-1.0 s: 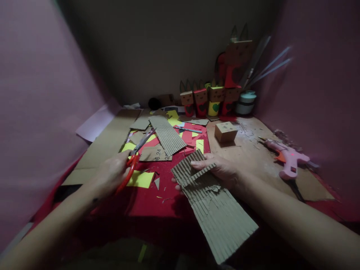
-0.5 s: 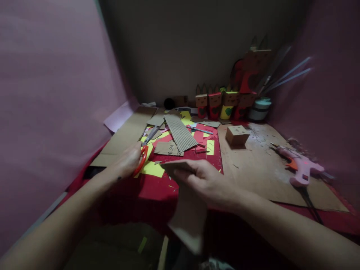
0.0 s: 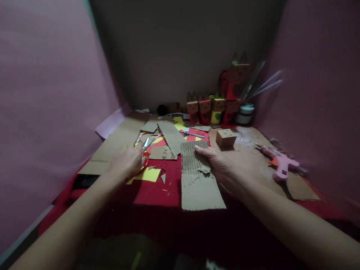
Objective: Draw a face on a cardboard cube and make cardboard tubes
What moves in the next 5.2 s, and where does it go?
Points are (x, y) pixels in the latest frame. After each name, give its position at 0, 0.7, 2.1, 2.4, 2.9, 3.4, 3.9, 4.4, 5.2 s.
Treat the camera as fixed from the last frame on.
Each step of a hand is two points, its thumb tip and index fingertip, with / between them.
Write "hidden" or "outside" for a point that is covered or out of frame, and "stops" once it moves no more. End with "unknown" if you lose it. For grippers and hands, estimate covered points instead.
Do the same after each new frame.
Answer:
torn corrugated cardboard piece: (199, 175) (208, 162) (213, 156) (211, 157) (212, 156) (211, 162) (201, 177) (205, 155) (215, 149)
right hand: (193, 146)/(192, 148) (210, 149)/(207, 139) (210, 153)/(205, 143) (210, 156)/(205, 143) (211, 156)/(203, 143) (212, 159)/(210, 153) (218, 167)/(204, 146) (217, 156)/(219, 155) (219, 152)/(216, 157)

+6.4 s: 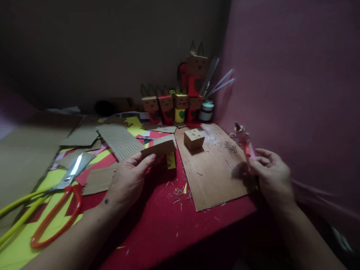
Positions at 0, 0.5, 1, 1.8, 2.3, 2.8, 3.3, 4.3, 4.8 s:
torn corrugated cardboard piece: (159, 147) (160, 152) (161, 153) (162, 153) (162, 153) (161, 155) (161, 156) (160, 155) (154, 150)
pink hot glue gun: (246, 146) (235, 148) (193, 172) (184, 172) (184, 172) (186, 170) (193, 167) (203, 162) (237, 157)
left hand: (161, 153)/(162, 148) (159, 153)/(162, 152) (160, 157)/(162, 163) (159, 160)/(164, 164) (160, 159)/(166, 161) (161, 158)/(167, 158) (161, 157)/(165, 156) (158, 155)/(162, 153) (154, 155)/(159, 147)
right hand: (247, 158)/(255, 151) (217, 171)/(217, 160) (183, 194)/(175, 180) (177, 191)/(169, 161) (175, 189)/(167, 159) (177, 186)/(169, 157) (183, 181)/(174, 154) (195, 179)/(189, 158) (241, 164)/(241, 159)

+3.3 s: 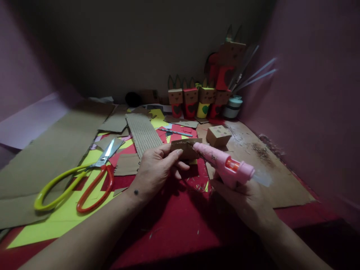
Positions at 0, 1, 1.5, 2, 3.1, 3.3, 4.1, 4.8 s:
torn corrugated cardboard piece: (186, 149) (184, 148) (180, 141) (187, 136) (197, 167) (195, 167) (192, 170) (192, 170)
pink hot glue gun: (226, 164) (236, 161) (269, 161) (264, 159) (270, 166) stops
left hand: (186, 149)/(190, 149) (184, 147)/(186, 146) (180, 147)/(185, 139) (182, 150)/(183, 148) (192, 163)/(190, 165) (190, 163)/(189, 165) (185, 153)/(190, 163) (185, 156)/(190, 162)
right hand: (210, 178)/(202, 148) (221, 178)/(216, 155) (273, 170)/(272, 164) (273, 163)/(270, 157) (202, 168)/(188, 150) (204, 166)/(189, 151) (200, 171)/(185, 157) (208, 169)/(187, 157)

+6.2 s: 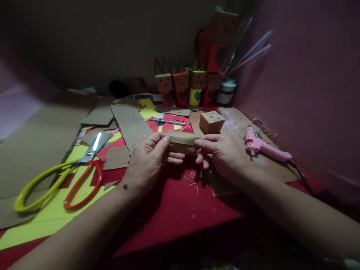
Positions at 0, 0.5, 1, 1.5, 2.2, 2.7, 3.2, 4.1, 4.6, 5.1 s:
torn corrugated cardboard piece: (183, 143) (182, 141) (183, 141) (180, 142) (188, 140) (188, 141) (183, 143) (188, 138) (187, 136) (194, 129)
left hand: (175, 138)/(178, 139) (173, 141)/(179, 140) (185, 142)/(183, 142) (185, 146)/(180, 146) (186, 147)/(189, 145) (191, 151)/(190, 144) (186, 147)/(188, 145) (183, 146)/(183, 144) (186, 144)/(187, 146) (184, 147)/(178, 126)
right hand: (193, 141)/(194, 148) (194, 143)/(198, 143) (192, 144)/(196, 145) (188, 148)/(188, 147) (190, 148)/(185, 141) (190, 147)/(185, 141) (191, 146)/(193, 149) (193, 144)/(190, 140) (190, 143)/(187, 143) (199, 135)/(195, 131)

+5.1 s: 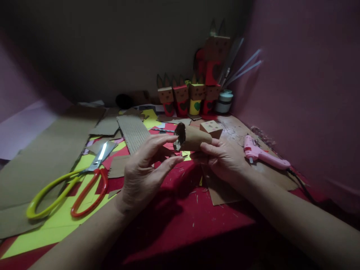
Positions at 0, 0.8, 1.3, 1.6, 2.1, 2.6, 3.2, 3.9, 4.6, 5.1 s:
torn corrugated cardboard piece: (193, 139) (186, 144) (191, 153) (195, 153) (203, 146) (212, 155) (224, 162) (224, 158) (210, 131) (201, 115)
long corrugated cardboard strip: (134, 132) (134, 132) (134, 132) (134, 132) (137, 134) (152, 141) (148, 159) (138, 164) (134, 167) (150, 169)
left hand: (183, 157)/(178, 137) (172, 151)/(174, 148) (134, 141)/(136, 149) (152, 155)/(148, 146) (147, 151)/(145, 148) (154, 166)/(162, 154) (155, 191)/(166, 174) (139, 203)/(156, 182) (137, 207)/(153, 185) (156, 212)/(169, 192)
right hand: (197, 144)/(194, 141) (196, 146)/(194, 145) (205, 144)/(205, 138) (208, 142)/(205, 140) (219, 134)/(212, 131) (225, 127)/(219, 128) (228, 145)/(220, 152) (234, 163)/(219, 169) unknown

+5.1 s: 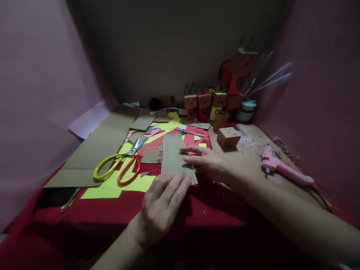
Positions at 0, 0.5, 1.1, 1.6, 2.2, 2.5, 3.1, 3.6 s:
long corrugated cardboard strip: (177, 158) (195, 155) (212, 144) (211, 142) (209, 138) (200, 142) (191, 167) (198, 144)
left hand: (178, 192)/(189, 178) (195, 195)/(210, 190) (206, 184)/(211, 189) (197, 179)/(194, 178) (198, 160)/(191, 157) (190, 156)/(186, 149) unknown
right hand: (183, 160)/(179, 152) (194, 169)/(188, 157) (197, 158)/(193, 150) (196, 156)/(196, 150) (199, 153)/(195, 150) (193, 164)/(189, 161) (191, 178)/(179, 177) (192, 170)/(183, 160)

